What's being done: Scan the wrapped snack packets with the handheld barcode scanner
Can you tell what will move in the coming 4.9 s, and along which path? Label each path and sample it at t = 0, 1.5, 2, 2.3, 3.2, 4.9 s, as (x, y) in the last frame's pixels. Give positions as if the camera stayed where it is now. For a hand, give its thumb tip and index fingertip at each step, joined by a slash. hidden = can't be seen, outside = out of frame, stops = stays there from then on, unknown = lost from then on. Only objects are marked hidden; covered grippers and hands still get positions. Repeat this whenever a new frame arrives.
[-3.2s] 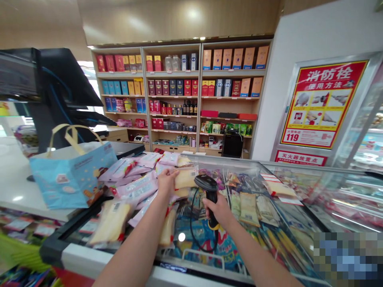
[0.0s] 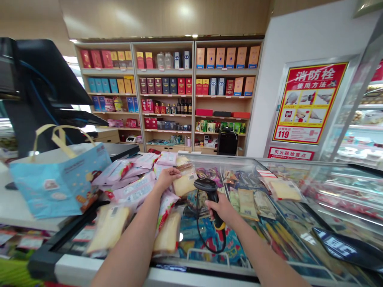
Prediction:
black and yellow barcode scanner: (209, 193) (271, 185) hidden hidden (244, 186) (218, 189)
clear-wrapped yellow cake packet: (185, 182) (254, 175) (260, 173) stops
left hand: (184, 178)/(179, 175) (247, 167)/(240, 166) unknown
right hand: (204, 202)/(209, 200) (261, 189)/(266, 189) unknown

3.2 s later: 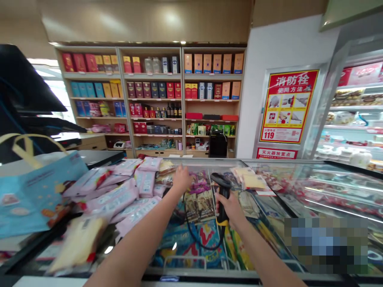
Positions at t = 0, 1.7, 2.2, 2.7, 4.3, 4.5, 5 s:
black and yellow barcode scanner: (223, 188) (199, 193) (196, 194) (196, 196) (240, 181) (228, 179) (202, 188)
clear-wrapped yellow cake packet: (166, 179) hidden (173, 177) (176, 175) (229, 174) stops
pink snack packet: hidden (188, 171) (188, 171) (188, 171) (188, 171) (188, 171) (185, 185)
right hand: (213, 193)/(219, 193) (190, 200)/(196, 199) (188, 203)/(193, 200) (189, 203)/(194, 202) (232, 183)/(236, 185) (220, 182)/(225, 186) (193, 193)/(199, 194)

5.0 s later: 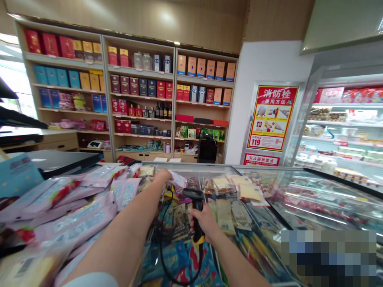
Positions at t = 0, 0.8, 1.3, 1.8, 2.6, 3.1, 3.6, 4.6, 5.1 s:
black and yellow barcode scanner: (196, 201) (191, 207) (195, 203) (188, 209) (187, 212) (221, 194) (245, 189) (191, 202) (190, 206)
pink snack packet: (178, 199) (169, 243) (170, 244) (155, 191) (155, 192) (205, 173) (213, 177) (227, 185) (227, 185)
clear-wrapped yellow cake packet: (147, 183) (147, 183) (147, 183) (147, 183) (147, 183) (147, 183) (147, 183) (156, 186) (161, 188)
right hand: (186, 208)/(192, 208) (181, 217)/(186, 213) (185, 213)/(192, 211) (179, 224)/(185, 219) (177, 227)/(184, 224) (212, 201)/(218, 201) (236, 193)/(241, 194) (181, 208)/(188, 209) (182, 216)/(188, 213)

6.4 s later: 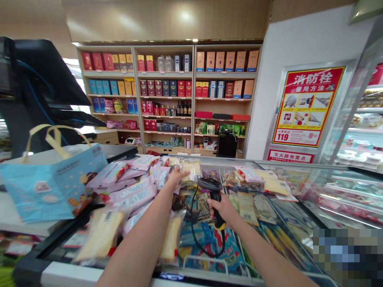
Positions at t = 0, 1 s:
black and yellow barcode scanner: (213, 191) (281, 184)
clear-wrapped yellow cake packet: (191, 171) (257, 164)
left hand: (194, 171)/(187, 169) (256, 167)/(252, 164)
right hand: (206, 199)/(211, 198) (271, 183)/(275, 188)

